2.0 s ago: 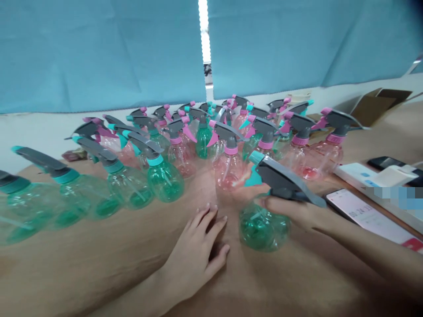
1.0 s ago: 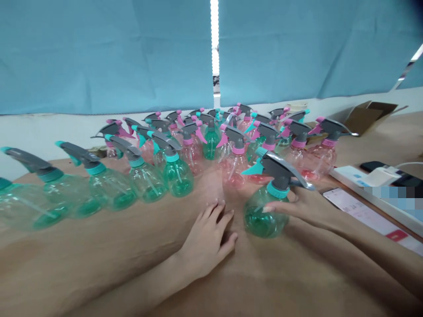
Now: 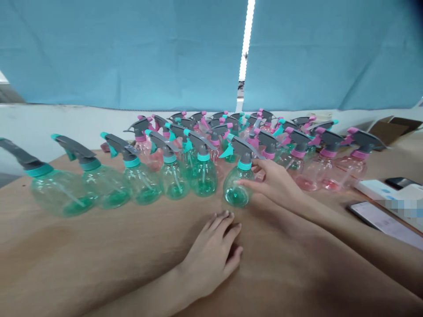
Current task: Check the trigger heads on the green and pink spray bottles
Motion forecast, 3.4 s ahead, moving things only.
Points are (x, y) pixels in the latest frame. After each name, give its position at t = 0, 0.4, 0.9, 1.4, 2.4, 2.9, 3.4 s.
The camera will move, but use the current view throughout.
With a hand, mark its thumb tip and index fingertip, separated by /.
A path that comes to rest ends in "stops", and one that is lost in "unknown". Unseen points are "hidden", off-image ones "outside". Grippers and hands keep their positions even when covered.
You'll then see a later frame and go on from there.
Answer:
green spray bottle: (240, 177) (234, 171) (232, 169) stops
pink spray bottle: (264, 160) (264, 160) (264, 160) (264, 160) (266, 170) (284, 212) (328, 224)
right hand: (238, 183)/(247, 167) (232, 173)/(243, 159) (231, 170)/(241, 155) (252, 174)/(253, 164) (262, 167)/(270, 166) unknown

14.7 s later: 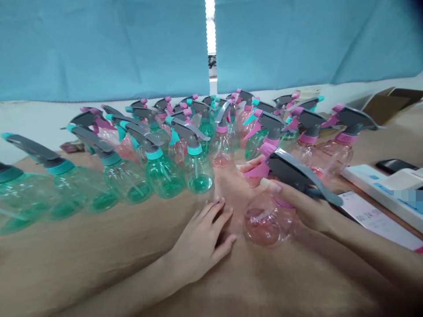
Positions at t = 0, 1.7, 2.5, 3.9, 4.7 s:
pink spray bottle: (273, 207) (279, 207) (277, 210) (230, 160) (230, 158)
left hand: (234, 237)/(233, 213) (229, 232)/(232, 211) (224, 233)/(226, 213) (216, 243)/(222, 221) (215, 242)/(220, 220)
right hand: (262, 182)/(260, 187) (262, 189)/(260, 183) (277, 229)/(272, 183) (228, 163)/(231, 150) (230, 164)/(237, 140)

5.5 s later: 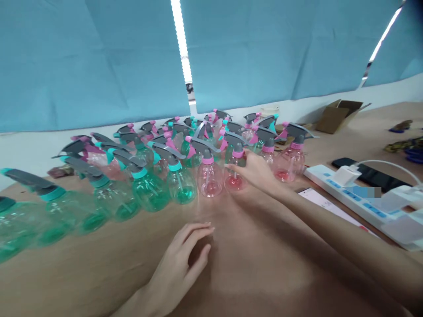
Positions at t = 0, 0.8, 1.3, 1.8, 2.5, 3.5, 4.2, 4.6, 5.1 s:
pink spray bottle: (236, 165) (234, 219) (224, 246) (224, 234) (224, 215) stops
left hand: (205, 244)/(215, 232) (241, 248)/(223, 203) (234, 290)/(219, 227) (218, 263)/(210, 218) (207, 252)/(208, 221) stops
right hand: (228, 163)/(237, 156) (220, 224)/(235, 210) unknown

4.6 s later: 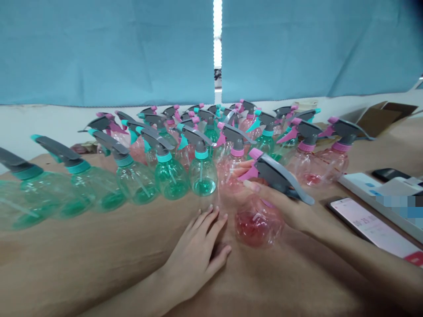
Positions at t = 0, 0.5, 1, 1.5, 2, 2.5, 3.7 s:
right hand: (247, 189)/(238, 172) (248, 185)/(244, 179) (248, 187)/(242, 176) (248, 187)/(241, 175) (248, 185)/(243, 178) (253, 185)/(254, 185) (246, 190)/(243, 195)

